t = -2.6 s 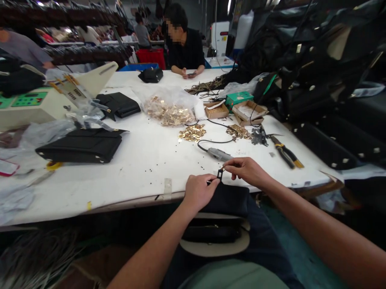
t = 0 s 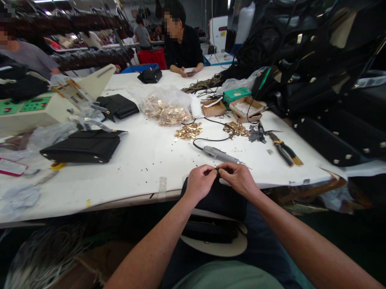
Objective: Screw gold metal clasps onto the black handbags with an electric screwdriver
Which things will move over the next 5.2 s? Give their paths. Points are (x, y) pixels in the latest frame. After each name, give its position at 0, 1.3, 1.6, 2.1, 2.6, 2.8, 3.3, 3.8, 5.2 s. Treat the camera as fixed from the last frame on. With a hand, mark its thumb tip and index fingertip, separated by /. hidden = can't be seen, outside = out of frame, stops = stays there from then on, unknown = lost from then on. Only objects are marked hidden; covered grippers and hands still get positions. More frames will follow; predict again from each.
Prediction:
black handbag with cream lining: (214, 212) (214, 215) (215, 216) (214, 216) (215, 215) (215, 217) (220, 231) outside (218, 221)
gold metal clasp plate: (217, 169) (216, 173) (216, 173) (217, 175) (217, 173) (217, 174) (222, 186) (232, 271) (210, 179)
left hand: (215, 171)/(218, 173) (216, 173)/(217, 176) (215, 174)/(216, 177) (213, 183)/(217, 176) (214, 182)/(218, 176) (214, 181)/(216, 172) (223, 196)/(222, 178) outside (213, 193)/(214, 186)
right hand: (220, 170)/(215, 170) (220, 181)/(215, 173) (220, 181)/(215, 173) (220, 181)/(216, 174) (218, 178)/(216, 174) (220, 175)/(216, 173) (226, 186)/(224, 188) outside/(234, 282) (212, 176)/(212, 177)

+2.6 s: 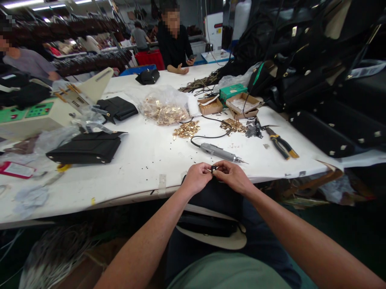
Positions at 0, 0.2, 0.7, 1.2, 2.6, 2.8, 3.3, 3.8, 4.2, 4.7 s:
black handbag with cream lining: (212, 209) (212, 210) (214, 221) outside (215, 214) (215, 214) (215, 212) (216, 206) (216, 203) (214, 203)
gold metal clasp plate: (213, 169) (213, 170) (216, 180) (223, 255) (207, 175) (208, 176) (208, 174) stops
left hand: (211, 177)/(214, 171) (211, 177)/(213, 168) (216, 188)/(216, 172) (229, 281)/(233, 273) (210, 188)/(211, 181) (211, 187)/(211, 182) (208, 189)/(212, 180) stops
right hand: (214, 173)/(213, 169) (215, 170)/(213, 169) (218, 179)/(217, 181) (226, 269)/(224, 264) (209, 172)/(209, 173) (210, 171)/(209, 168) (212, 175)/(208, 173) (212, 171)/(209, 168) (239, 136)/(237, 136) (231, 131)/(231, 131)

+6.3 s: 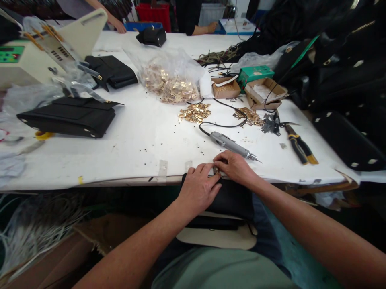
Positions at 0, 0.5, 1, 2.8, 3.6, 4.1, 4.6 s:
black handbag with cream lining: (218, 210) (218, 208) (218, 207) (217, 188) (222, 201) stops
grey corded electric screwdriver: (232, 144) (232, 144) (232, 144) (227, 141) (299, 109) (276, 108) (277, 106)
right hand: (216, 162)/(214, 164) (217, 162)/(214, 162) (219, 163)/(216, 164) (231, 148)/(228, 141) (282, 101)/(280, 111) (261, 99)/(263, 108) (261, 100)/(261, 110)

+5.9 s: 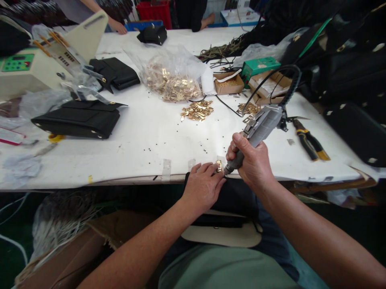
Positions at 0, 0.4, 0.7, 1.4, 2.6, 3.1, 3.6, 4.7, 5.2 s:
grey corded electric screwdriver: (256, 136) (256, 135) (258, 135) (257, 136) (241, 129) (236, 126) (241, 129) stops
right hand: (234, 134)/(237, 145) (233, 136)/(237, 146) (236, 134)/(239, 145) (235, 136)/(238, 147) (215, 134)/(221, 142) (216, 134)/(222, 142) (213, 140)/(220, 145) stops

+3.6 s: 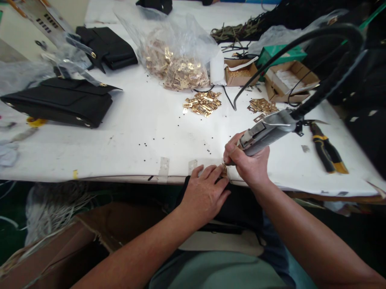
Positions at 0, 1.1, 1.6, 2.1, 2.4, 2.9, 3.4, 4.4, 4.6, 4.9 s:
grey corded electric screwdriver: (262, 135) (262, 135) (262, 134) (262, 133) (264, 132) (263, 132) (277, 134) (283, 134) stops
right hand: (225, 145)/(231, 151) (223, 144)/(230, 150) (226, 142)/(231, 151) (225, 144)/(231, 152) (226, 142)/(231, 151) (229, 142)/(234, 151) (242, 140)/(245, 147) (250, 135)/(251, 147) stops

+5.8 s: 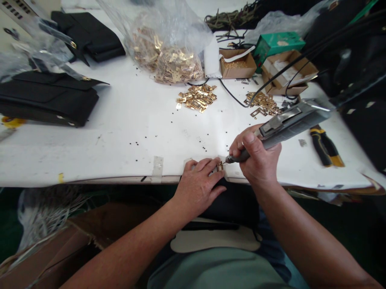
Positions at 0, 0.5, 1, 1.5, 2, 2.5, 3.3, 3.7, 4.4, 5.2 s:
black handbag with cream lining: (217, 219) (220, 224) (222, 225) (219, 221) (218, 219) (221, 220) (218, 206) (222, 228) (217, 226) (217, 224)
grey corded electric screwdriver: (279, 129) (266, 140) (241, 149) (245, 151) (245, 151) (245, 151) (236, 151) (266, 128) (239, 134) (283, 150)
left hand: (224, 187)/(225, 174) (222, 186)/(225, 175) (219, 185)/(224, 176) (218, 183)/(223, 175) (219, 182)/(222, 177) (221, 191)/(223, 178) (229, 202)/(223, 177) (229, 204)/(226, 181) (229, 203)/(225, 178) (228, 192)/(227, 180)
right hand: (245, 135)/(246, 143) (243, 147)/(246, 144) (238, 158)/(237, 149) (224, 165)/(218, 163) (223, 165)/(217, 163) (224, 165)/(218, 163) (236, 157)/(235, 147) (274, 122)/(253, 124) (213, 132)/(219, 133) (253, 146)/(254, 148)

